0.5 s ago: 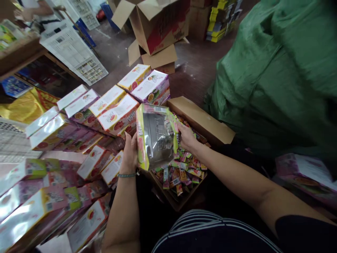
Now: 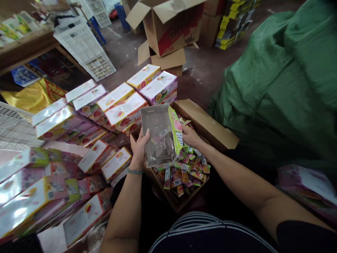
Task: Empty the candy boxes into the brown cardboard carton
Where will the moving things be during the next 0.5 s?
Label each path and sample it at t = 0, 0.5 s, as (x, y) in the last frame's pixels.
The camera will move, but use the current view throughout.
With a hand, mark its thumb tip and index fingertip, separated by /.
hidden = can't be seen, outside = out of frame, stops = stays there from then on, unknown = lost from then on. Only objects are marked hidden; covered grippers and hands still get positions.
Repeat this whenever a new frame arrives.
green and pink candy box: (161, 135) (153, 133)
left hand: (149, 131)/(149, 126) (147, 132)/(140, 123)
right hand: (173, 128)/(172, 127) (175, 143)/(174, 144)

